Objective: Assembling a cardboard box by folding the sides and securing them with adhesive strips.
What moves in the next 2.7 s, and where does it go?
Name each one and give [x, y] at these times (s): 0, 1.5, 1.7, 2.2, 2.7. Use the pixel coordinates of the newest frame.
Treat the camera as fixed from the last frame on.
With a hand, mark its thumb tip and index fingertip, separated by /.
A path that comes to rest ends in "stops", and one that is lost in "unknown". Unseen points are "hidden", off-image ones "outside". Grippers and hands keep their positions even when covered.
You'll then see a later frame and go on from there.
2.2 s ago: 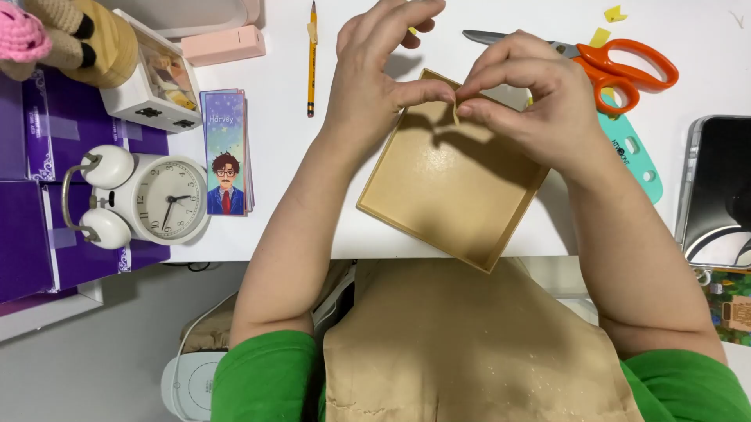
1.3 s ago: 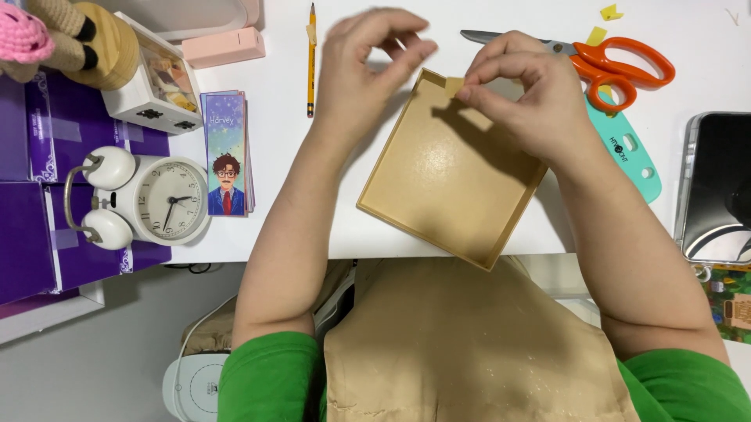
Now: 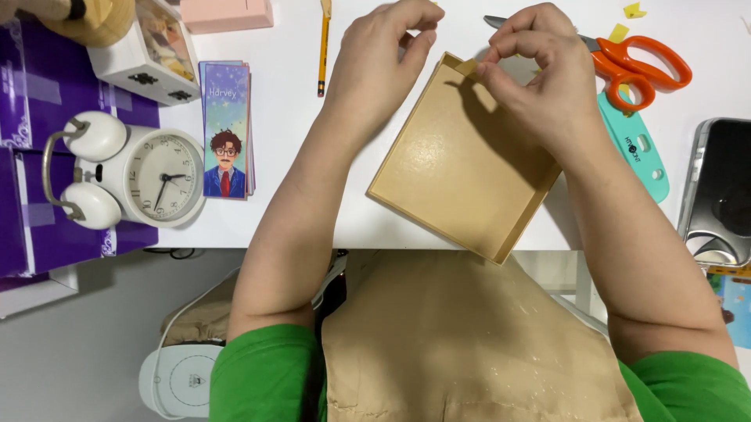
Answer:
short tan adhesive strip: [467, 68] [448, 60] stops
left hand: [425, 35]/[437, 23] [427, 79]/[429, 71] [427, 78]/[432, 70] [431, 77]/[434, 65] [433, 75]/[435, 67]
right hand: [483, 63]/[483, 66] [473, 56]/[468, 67] stops

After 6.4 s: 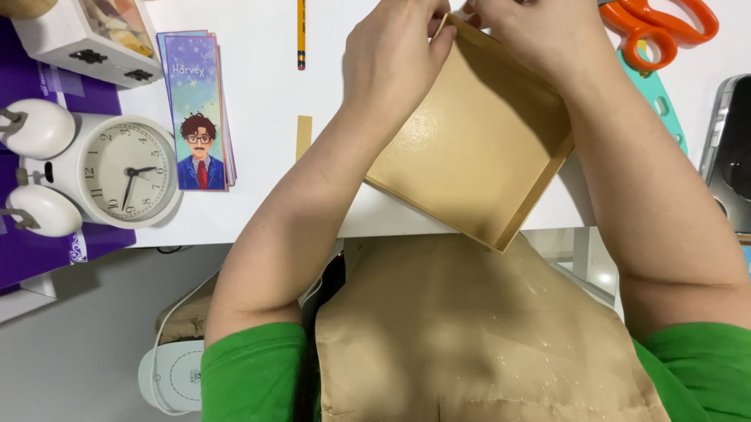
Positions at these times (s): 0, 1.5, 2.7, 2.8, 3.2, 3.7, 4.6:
shallow tan cardboard box: [472, 135] [483, 140] [475, 133] [476, 133] [490, 145] [492, 149] [498, 145]
short tan adhesive strip: [455, 20] [474, 28] [462, 19] [460, 19] [475, 24] [475, 29] [471, 22]
left hand: [443, 32]/[435, 31] [440, 28]/[444, 28] [432, 52]/[445, 17] [429, 49]/[443, 15] [430, 36]/[452, 11] [435, 47]/[459, 32] [460, 34]/[459, 42]
right hand: [494, 1]/[475, 15] [504, 20]/[496, 18] [480, 29]/[486, 37] [480, 36]/[485, 41] [489, 36]/[480, 31] [491, 45]/[484, 34] [483, 18]/[481, 23]

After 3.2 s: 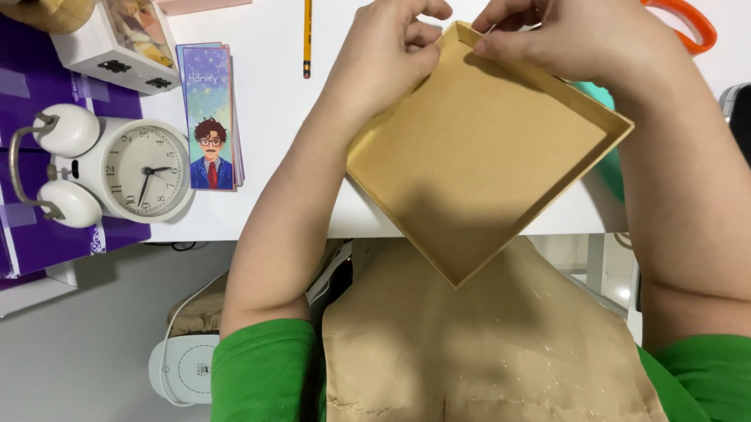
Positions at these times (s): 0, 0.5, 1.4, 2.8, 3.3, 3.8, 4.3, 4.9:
shallow tan cardboard box: [483, 150] [485, 154] [492, 151] [467, 94] outside outside outside outside
short tan adhesive strip: [468, 35] [468, 40] [464, 33] hidden hidden hidden outside outside
left hand: [425, 46]/[447, 23] [428, 57]/[452, 43] [452, 44]/[452, 52] outside [411, 153]/outside [458, 66]/[418, 69] outside outside
right hand: [481, 46]/[473, 42] [484, 55]/[477, 44] [478, 28]/[475, 34] outside outside outside outside outside

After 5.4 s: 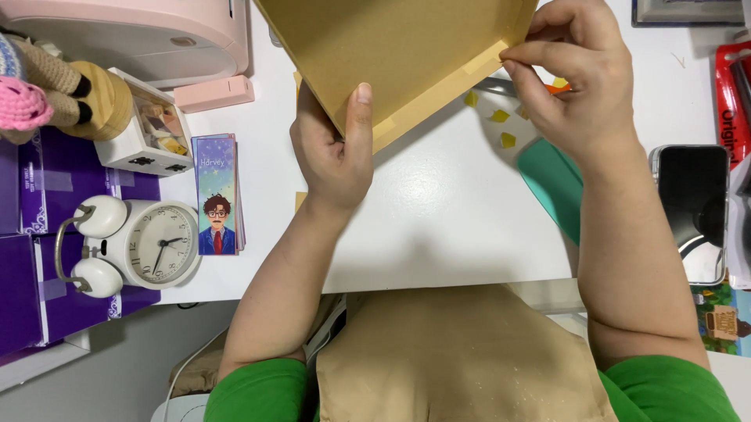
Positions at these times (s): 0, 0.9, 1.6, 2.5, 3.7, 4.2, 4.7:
shallow tan cardboard box: [393, 49] [411, 51] [409, 53] [394, 53] [457, 69] [473, 85] [539, 173]
short tan adhesive strip: [501, 52] [531, 35] [535, 30] [527, 23] hidden hidden hidden
left hand: [358, 91]/[347, 66] [381, 116]/[383, 155] [383, 120]/[390, 138] [375, 111]/[366, 96] [376, 159]/[382, 143] [369, 118]/[377, 86] [363, 170]/[388, 151]
right hand: [514, 53]/[505, 52] [551, 30]/[559, 47] [554, 28]/[560, 42] [548, 29]/[549, 37] [509, 50]/[524, 42] [522, 58]/[549, 49] [559, 34]/[578, 76]

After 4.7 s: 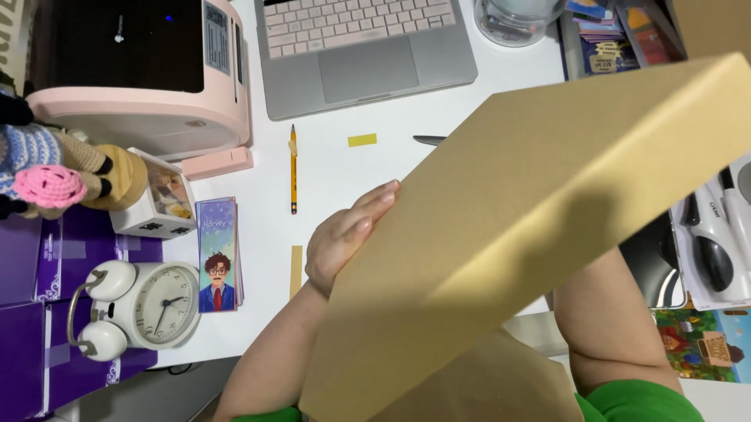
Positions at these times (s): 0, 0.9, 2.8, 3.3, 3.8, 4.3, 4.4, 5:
shallow tan cardboard box: [505, 229] [378, 96] [393, 166] [397, 169] stops
short tan adhesive strip: hidden [480, 152] [536, 133] [526, 133] [489, 153] [462, 169] [457, 171] [426, 176]
left hand: [354, 233]/[375, 218] [337, 161]/[317, 146] [430, 204]/[453, 188] [429, 206]/[456, 202] [446, 214]/[442, 228] [437, 224]/[446, 233] [442, 227]/[448, 232] [422, 181]/[416, 191]
right hand: [507, 116]/[527, 146] [480, 150]/[498, 118] [527, 138]/[454, 125] [519, 135]/[459, 114] [456, 125]/[450, 138] [467, 153]/[462, 148] [464, 162]/[462, 163] [437, 190]/[439, 187]

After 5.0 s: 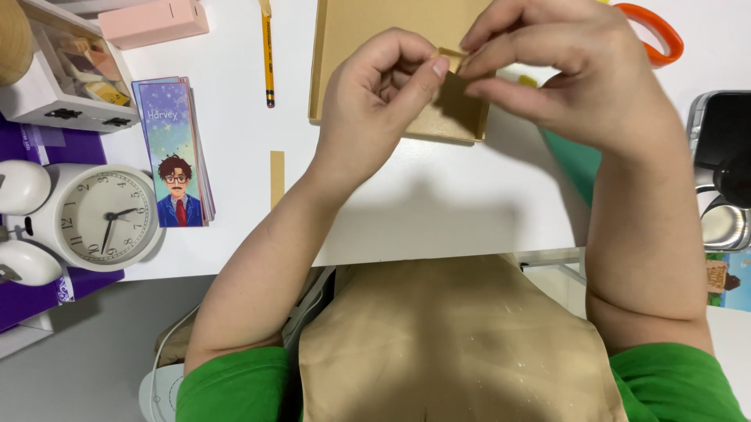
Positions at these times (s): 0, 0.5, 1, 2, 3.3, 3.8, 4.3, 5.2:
shallow tan cardboard box: [405, 49] [403, 57] [379, 89] [375, 120] [381, 119] [383, 120] [387, 117] [400, 119]
short tan adhesive strip: [451, 57] [464, 104] [376, 106] [383, 160] [381, 178] [386, 177] [380, 173] [383, 158]
left hand: [444, 64]/[433, 81] [444, 159]/[444, 114] [383, 186]/[371, 120] [389, 190]/[367, 169] [388, 184]/[369, 176] [386, 186]/[373, 175] [380, 188]/[367, 174] [377, 187]/[361, 168]
right hand: [463, 82]/[468, 77] [477, 130]/[472, 132] [406, 175]/[400, 181] [401, 187]/[398, 189] [395, 178]/[399, 181] [400, 170]/[396, 169] [390, 181]/[397, 180] [385, 177]/[386, 187]

